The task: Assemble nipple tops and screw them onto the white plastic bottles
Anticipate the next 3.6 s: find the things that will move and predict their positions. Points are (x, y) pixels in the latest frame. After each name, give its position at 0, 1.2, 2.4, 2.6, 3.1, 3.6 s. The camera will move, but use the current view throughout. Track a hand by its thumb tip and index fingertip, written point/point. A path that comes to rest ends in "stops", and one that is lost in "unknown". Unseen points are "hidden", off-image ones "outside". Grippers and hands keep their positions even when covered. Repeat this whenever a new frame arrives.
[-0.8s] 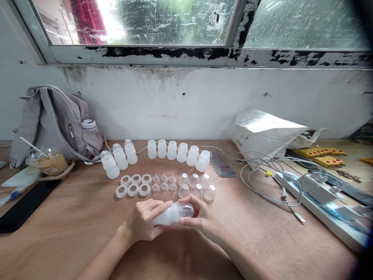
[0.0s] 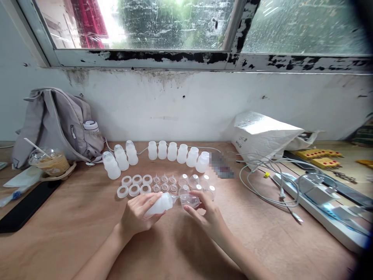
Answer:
white plastic bottle: (153, 207) (163, 225) (162, 229) (161, 229) (161, 229) (159, 203)
clear bottle cap: (190, 201) (217, 207) stops
white screw ring: (167, 201) (176, 207) (175, 206) (175, 206) (177, 204) (182, 195)
clear silicone nipple: (174, 198) (181, 203) (181, 198) (181, 198) (183, 196) (187, 192)
left hand: (160, 210)/(162, 194) (176, 225)/(175, 213) (167, 210)/(176, 219) (168, 211)/(176, 218) (165, 207)/(179, 220) (160, 198)/(159, 187)
right hand: (187, 206)/(190, 196) (169, 203)/(176, 208) (181, 191)/(184, 199) (182, 191)/(184, 199) (186, 190)/(183, 192) (191, 187)/(188, 188)

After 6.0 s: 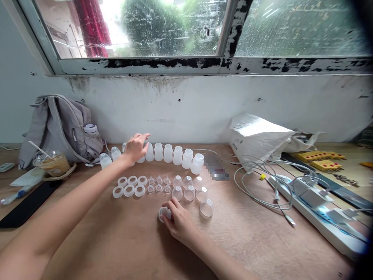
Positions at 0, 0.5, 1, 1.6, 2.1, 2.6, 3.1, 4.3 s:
white screw ring: (164, 215) (159, 212) (158, 211) (156, 211) (118, 207) (113, 205) stops
clear silicone nipple: (166, 212) (164, 211) (164, 211) (165, 212) (159, 208) (151, 197) stops
left hand: (147, 146)/(149, 139) (155, 205)/(162, 198) (160, 220)/(166, 204) (158, 219)/(163, 203) (123, 210)/(123, 201) (115, 209)/(113, 196) (114, 197)/(111, 184) unknown
right hand: (165, 216)/(163, 211) (163, 214)/(162, 211) (166, 213)/(165, 212) (168, 219)/(163, 214) (162, 214)/(157, 207) (153, 201)/(150, 194) (151, 200)/(150, 190) (172, 197)/(169, 191)

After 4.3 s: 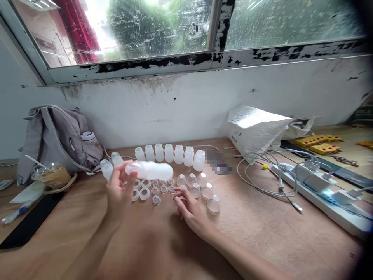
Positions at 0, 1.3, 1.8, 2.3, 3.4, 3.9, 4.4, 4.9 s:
white plastic bottle: hidden (181, 212) (183, 210) (188, 199) (213, 171) (190, 200) (178, 214) (179, 223)
clear bottle cap: hidden (152, 212) (156, 213) (152, 211) (200, 207) (200, 206) stops
white screw ring: hidden (159, 212) (161, 212) (170, 201) (198, 165) (168, 199) (158, 217) (158, 222)
clear silicone nipple: hidden (153, 213) (156, 213) (163, 202) (191, 161) hidden hidden hidden
right hand: (178, 198)/(174, 191) (178, 215)/(178, 203) (182, 211)/(182, 202) (190, 189)/(190, 192) (222, 167)/(221, 171) (192, 194)/(193, 194) (178, 209)/(181, 212) (181, 226)/(178, 213)

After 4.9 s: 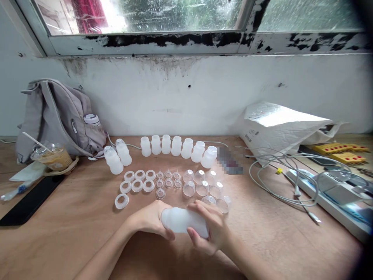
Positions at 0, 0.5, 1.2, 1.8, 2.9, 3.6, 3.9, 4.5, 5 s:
white plastic bottle: (186, 222) (200, 200) (196, 200) (196, 198) (183, 197) (184, 203) (152, 157) (136, 152) (137, 150)
white screw ring: (163, 217) (176, 196) (172, 193) (169, 192) (173, 214) stops
clear silicone nipple: hidden (167, 193) (165, 191) (163, 190) (173, 212) stops
left hand: (171, 240)/(173, 226) (170, 199)/(171, 190) (164, 187)/(164, 198) (161, 185)/(159, 198) (168, 192)/(164, 184) (171, 186)/(167, 186) (148, 148)/(143, 147) (136, 146)/(135, 148) (137, 144)/(136, 146)
right hand: (190, 226)/(188, 212) (202, 200)/(201, 195) (199, 199)/(199, 194) (199, 196)/(199, 193) (187, 197)/(187, 195) (184, 207)/(183, 195) (185, 208)/(181, 201) (178, 215)/(175, 211) (176, 217)/(173, 212)

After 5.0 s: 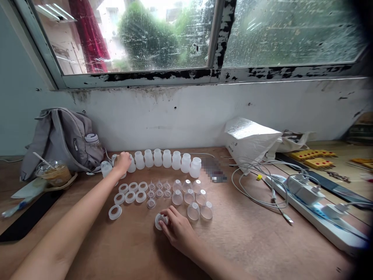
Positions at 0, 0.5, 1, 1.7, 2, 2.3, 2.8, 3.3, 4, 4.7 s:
white screw ring: (161, 222) (162, 222) (157, 214) (155, 217) (155, 216) (155, 216) (156, 217) (156, 217) (152, 216) (134, 213)
clear silicone nipple: (161, 219) (163, 219) (161, 215) (161, 217) (161, 216) (161, 216) (161, 217) (162, 218) (159, 219) (157, 212)
left hand: (131, 158)/(131, 160) (142, 170)/(143, 167) (155, 222)/(159, 206) (156, 223)/(159, 210) (156, 225)/(159, 210) (156, 225)/(159, 210) (156, 225)/(159, 210) (157, 227)/(159, 212) (153, 221)/(158, 209) (139, 218)/(138, 210)
right hand: (163, 222)/(160, 218) (164, 221)/(162, 219) (162, 218)/(162, 214) (159, 218)/(160, 216) (159, 217)/(160, 217) (160, 217)/(161, 218) (160, 217)/(162, 219) (163, 219)/(162, 219) (164, 220)/(159, 217) (160, 210)/(160, 213)

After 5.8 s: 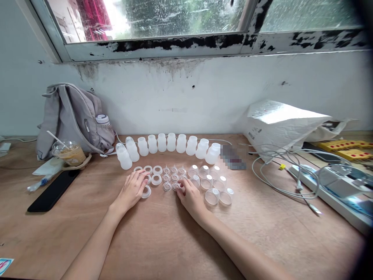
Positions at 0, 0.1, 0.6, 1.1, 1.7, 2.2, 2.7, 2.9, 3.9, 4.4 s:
white plastic bottle: (132, 151) (132, 151) (132, 151) (132, 151) (136, 149) (173, 187) (165, 189) (175, 196) (177, 214) (173, 213)
clear bottle cap: (129, 141) (129, 141) (129, 141) (129, 141) (133, 139) (163, 176) (160, 172) (184, 182) (191, 184) (206, 171)
left hand: (146, 181)/(151, 174) (144, 180)/(150, 174) (142, 180)/(150, 174) (136, 156)/(137, 150) (139, 141)/(133, 138) (169, 178)/(167, 167) (172, 187)/(169, 179) (184, 202)/(181, 186) (185, 196)/(189, 201) (174, 188)/(186, 192)
right hand: (179, 188)/(177, 185) (179, 187)/(177, 184) (179, 187)/(177, 182) (181, 189)/(178, 180) (188, 194)/(184, 191) (179, 202)/(180, 181) (177, 200)/(178, 181) (182, 192)/(183, 174) (189, 185)/(186, 178) (203, 171)/(203, 163)

